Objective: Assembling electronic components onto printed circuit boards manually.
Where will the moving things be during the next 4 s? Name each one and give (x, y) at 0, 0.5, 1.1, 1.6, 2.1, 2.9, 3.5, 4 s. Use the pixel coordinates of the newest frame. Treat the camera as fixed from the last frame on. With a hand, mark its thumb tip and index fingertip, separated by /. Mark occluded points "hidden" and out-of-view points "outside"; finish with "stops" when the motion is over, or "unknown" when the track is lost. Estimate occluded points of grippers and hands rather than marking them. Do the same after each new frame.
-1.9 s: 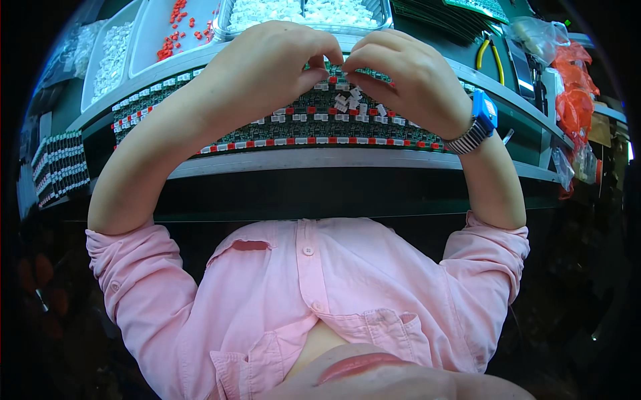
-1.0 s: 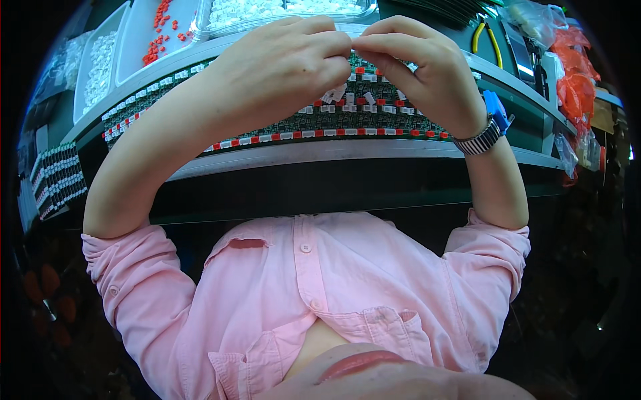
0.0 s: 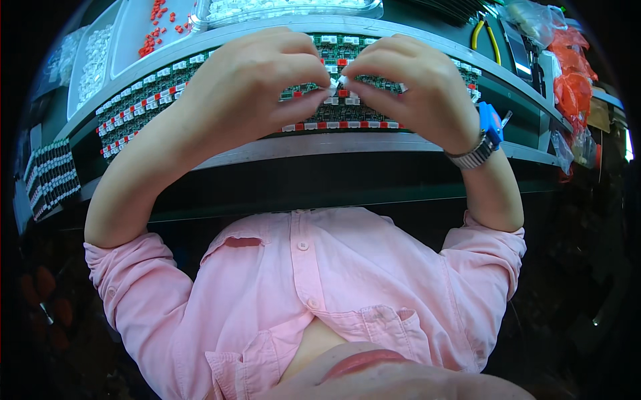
small white connector: (344, 80) (361, 60) hidden hidden hidden hidden hidden hidden
small white connector: hidden hidden hidden (383, 86) (424, 106) hidden hidden hidden
left hand: (303, 87)/(310, 85) (286, 88)/(285, 85) (302, 61)/(319, 53) (320, 58)/(320, 57) (322, 69)/(319, 67) (292, 86)/(298, 83) (285, 96)/(298, 89) (278, 96)/(282, 95)
right hand: (350, 88)/(342, 77) (368, 65)/(357, 51) (372, 80)/(364, 71) (385, 100)/(385, 89) (417, 115)/(420, 104) (401, 129)/(391, 118) (351, 89)/(354, 84) (397, 99)/(397, 83)

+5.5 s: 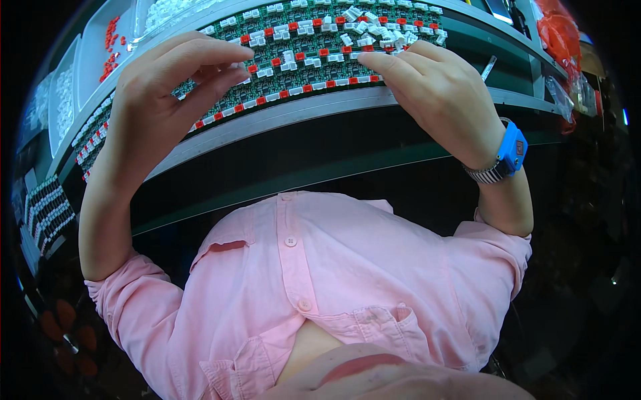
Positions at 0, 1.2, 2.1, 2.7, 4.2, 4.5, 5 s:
green circuit board panel: (237, 65) (237, 65) (237, 65) (237, 65) (218, 68) (235, 64) (235, 64)
small white connector: (238, 66) (251, 65) hidden hidden hidden hidden hidden
small white connector: hidden (321, 33) (409, 65) hidden hidden hidden hidden
left hand: (227, 80)/(249, 59) (238, 68)/(245, 59) (330, 27)/(324, 23) (291, 64)/(322, 47) (287, 153)/(308, 142) (270, 82)/(293, 63) (232, 55)/(250, 30)
right hand: (383, 74)/(355, 52) (328, 49)/(319, 34) (417, 74)/(409, 54) (405, 77)/(394, 61) (450, 77)/(447, 65) (393, 15)/(392, 8) (344, 9)/(337, 3)

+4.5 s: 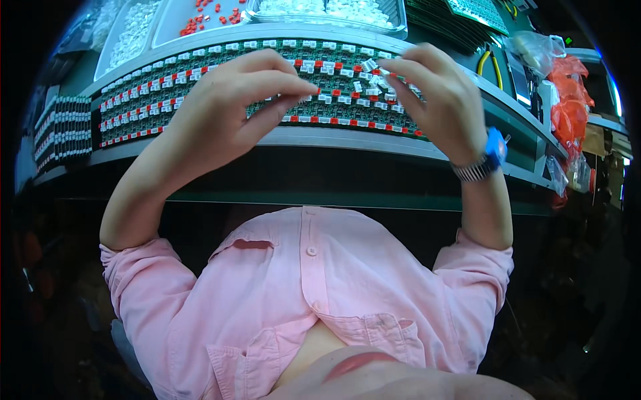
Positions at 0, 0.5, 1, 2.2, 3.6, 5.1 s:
left hand: (284, 108)/(305, 97) (264, 78)/(283, 62) (262, 83)/(274, 73) (345, 59)/(350, 54) (328, 58)/(334, 55) (333, 59)/(349, 54)
right hand: (398, 76)/(399, 69) (361, 63)/(356, 57) (359, 66)/(358, 59) (393, 73)/(386, 58) (377, 66)/(379, 61) (405, 72)/(400, 62)

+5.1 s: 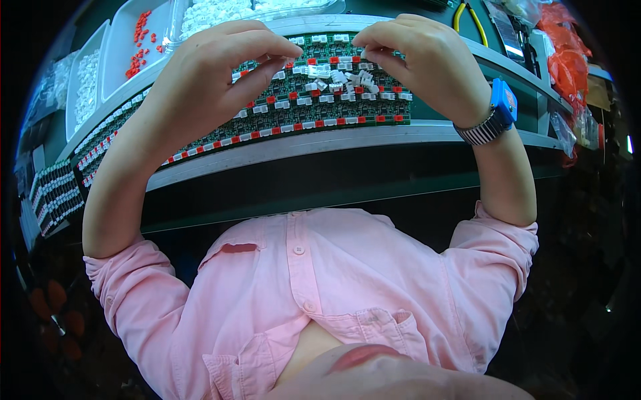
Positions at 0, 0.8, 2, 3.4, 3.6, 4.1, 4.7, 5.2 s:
small white connector: hidden hidden hidden hidden hidden (335, 64) (379, 57) (389, 47)
left hand: (275, 66)/(290, 56) (287, 60)/(301, 49) (291, 63)/(292, 62) (245, 92)/(256, 79) (228, 89)/(246, 77) (229, 107)/(237, 98) (232, 111)/(235, 102) (308, 75)/(307, 71)
right hand: (366, 54)/(357, 45) (355, 66)/(351, 57) (339, 76)/(335, 66) (322, 65)/(313, 58) (327, 74)/(320, 69) (340, 74)/(335, 65) (383, 66)/(371, 45) (394, 55)/(384, 34)

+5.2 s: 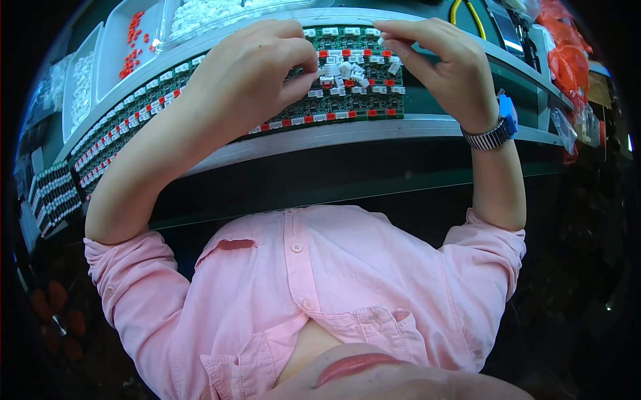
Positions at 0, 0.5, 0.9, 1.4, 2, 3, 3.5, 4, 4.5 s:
small white connector: hidden hidden hidden (374, 32) (417, 42) hidden hidden hidden hidden
small white connector: hidden hidden hidden hidden hidden hidden (398, 70) (407, 82) (400, 102)
left hand: (300, 72)/(298, 67) (287, 73)/(285, 70) (293, 70)/(289, 65) (305, 70)/(304, 64) (334, 69)/(326, 64) (254, 99)/(267, 89) (241, 92)/(255, 79) (236, 105)/(242, 94) (314, 76)/(314, 72)
right hand: (387, 49)/(376, 28) (372, 47)/(369, 41) (324, 70)/(320, 61) (373, 48)/(373, 39) (419, 54)/(410, 38) (396, 62)/(390, 53) (401, 75)/(392, 64) (415, 93)/(405, 79) (407, 111)/(399, 97)

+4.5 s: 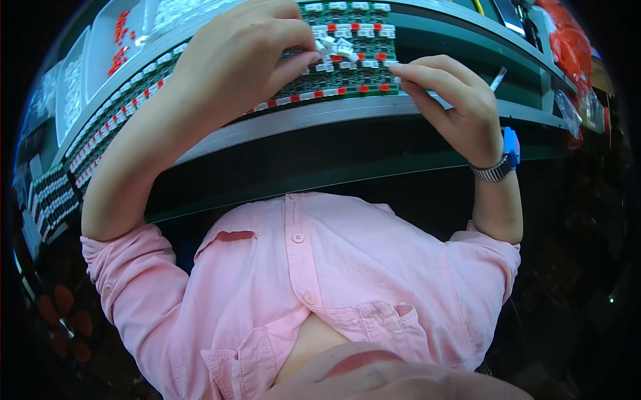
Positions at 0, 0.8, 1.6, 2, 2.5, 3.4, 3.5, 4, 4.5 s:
small white connector: hidden hidden (366, 34) (399, 38) hidden hidden hidden hidden hidden
left hand: (303, 56)/(302, 51) (250, 54)/(271, 43) (248, 72)/(252, 68) (248, 74)/(251, 73) (329, 44)/(332, 39) (265, 68)/(291, 54) (269, 62)/(294, 48) (276, 68)/(276, 62) (310, 66)/(308, 65)
right hand: (405, 88)/(394, 74) (353, 61)/(352, 50) (371, 46)/(364, 25) (396, 61)/(394, 32) (406, 55)/(399, 36) (377, 54)/(366, 42) (347, 56)/(347, 51) (367, 60)/(363, 49) (386, 85)/(376, 71)

